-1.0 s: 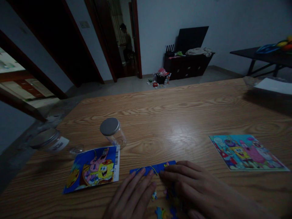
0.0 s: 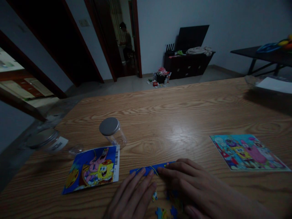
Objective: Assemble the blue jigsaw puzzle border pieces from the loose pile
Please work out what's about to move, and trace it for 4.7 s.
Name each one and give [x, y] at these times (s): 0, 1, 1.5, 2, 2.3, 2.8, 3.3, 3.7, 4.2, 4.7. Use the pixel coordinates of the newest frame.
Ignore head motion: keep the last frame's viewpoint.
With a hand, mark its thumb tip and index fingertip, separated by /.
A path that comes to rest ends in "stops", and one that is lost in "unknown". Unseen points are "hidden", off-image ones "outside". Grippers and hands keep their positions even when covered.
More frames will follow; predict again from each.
left hand: [148, 204]/[155, 184] [154, 216]/[156, 187] unknown
right hand: [182, 212]/[165, 186] [196, 147]/[186, 158] [195, 147]/[187, 159] [195, 145]/[190, 151] [191, 191]/[189, 187] [192, 209]/[190, 208] [210, 209]/[201, 209] [214, 215]/[198, 202] [210, 212]/[196, 201] [208, 212]/[194, 201]

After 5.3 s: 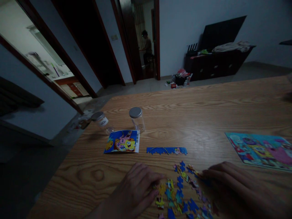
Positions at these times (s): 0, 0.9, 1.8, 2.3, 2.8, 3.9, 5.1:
left hand: [156, 189]/[162, 182] [156, 186]/[164, 181] [157, 186]/[164, 183] [156, 186]/[164, 182] [153, 188]/[159, 179] [161, 204]/[172, 186] [159, 204]/[168, 186]
right hand: [217, 189]/[203, 175] [217, 186]/[203, 175] [215, 175]/[202, 166] [219, 181]/[206, 158] [218, 177]/[205, 164] [219, 206]/[211, 186] [246, 205]/[237, 195]

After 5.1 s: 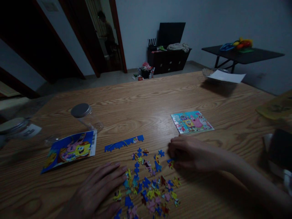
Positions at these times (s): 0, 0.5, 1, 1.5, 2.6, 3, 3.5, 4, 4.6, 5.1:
white and pink patterned puzzle piece: [148, 165] [148, 165] [148, 165] [148, 165] hidden hidden hidden [144, 157] [139, 150] [135, 144]
left hand: [117, 198]/[125, 178] [115, 197]/[126, 179] [117, 198]/[127, 180] [117, 201]/[126, 181] [127, 175]/[135, 159] [131, 176]/[136, 173] [131, 174]/[138, 167] [127, 168]/[133, 163] [129, 161]/[134, 149] [130, 162]/[134, 149]
right hand: [178, 164]/[174, 159] [171, 170]/[174, 170] [174, 188]/[173, 190] [170, 186]/[169, 189] [149, 161]/[151, 167] [152, 162]/[150, 167] [146, 164]/[151, 164] [147, 160]/[148, 163] [138, 145]/[139, 145] [141, 151]/[136, 147]

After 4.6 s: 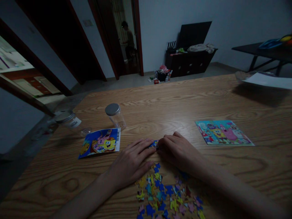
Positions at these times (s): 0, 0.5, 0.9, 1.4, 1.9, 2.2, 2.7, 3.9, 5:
white and pink patterned puzzle piece: [161, 153] [157, 147] stops
left hand: [152, 163]/[156, 151] [152, 163]/[156, 151] [154, 167]/[157, 148] [152, 163]/[156, 144] [139, 156]/[145, 151] [139, 174]/[144, 171] [141, 176]/[146, 173] [140, 176]/[147, 171] [131, 172]/[144, 166]
right hand: [161, 148]/[160, 149] [164, 155]/[158, 150] [164, 157]/[158, 153] [166, 153]/[158, 152] [192, 161]/[184, 161] [188, 163]/[183, 167] [187, 167]/[181, 167] [189, 164]/[181, 164] [196, 161]/[183, 153]

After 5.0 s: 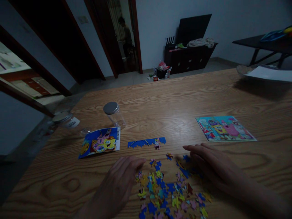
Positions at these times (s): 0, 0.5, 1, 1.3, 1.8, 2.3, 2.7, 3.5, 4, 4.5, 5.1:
pink and purple puzzle piece: [138, 176] [137, 175] [137, 174] [137, 175] [137, 176] [137, 176] [139, 176] [156, 166] [157, 166] [157, 170] [153, 166]
yellow patterned puzzle piece: hidden hidden hidden hidden hidden hidden hidden [161, 163] [161, 163] [161, 169] [158, 166]
left hand: [131, 171]/[145, 164] [132, 182]/[148, 169] [137, 175]/[141, 169] [139, 173]/[137, 175] [144, 175]/[136, 175] [136, 175]/[137, 173] [140, 174]/[136, 174] [155, 168]/[157, 164] [155, 169]/[159, 165] [154, 171]/[161, 168] [155, 172]/[158, 170]
right hand: [197, 158]/[184, 150] [195, 158]/[184, 151] [195, 158]/[184, 151] [195, 157]/[184, 151] [189, 170]/[176, 164] [160, 165]/[151, 163] [164, 175]/[159, 177] [164, 161]/[160, 163] [164, 162]/[158, 156] [163, 170]/[157, 152] [161, 173]/[154, 150]

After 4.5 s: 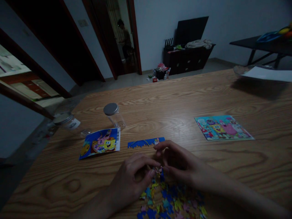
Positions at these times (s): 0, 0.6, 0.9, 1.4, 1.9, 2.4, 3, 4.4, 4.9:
pink and purple puzzle piece: [156, 170] [153, 166] [151, 164] [155, 170] [157, 170] [157, 170] [156, 170] [156, 170] [151, 164]
yellow patterned puzzle piece: [161, 168] [158, 165] [156, 164] [160, 168] [161, 165] [161, 167] [159, 163] [157, 165] [158, 160]
left hand: [154, 170]/[160, 167] [155, 172]/[158, 169] [153, 166]/[151, 163] [158, 174]/[157, 167] [156, 172]/[157, 167] [156, 173]/[157, 167] [157, 172]/[156, 167] [155, 174]/[156, 164] [151, 167]/[154, 161]
right hand: [163, 169]/[157, 152] [161, 172]/[154, 149] [159, 165]/[160, 170] [163, 170]/[165, 175] [162, 169]/[165, 168] [163, 170]/[166, 170] [160, 165]/[161, 165] [161, 165]/[160, 167] [162, 160]/[159, 159]

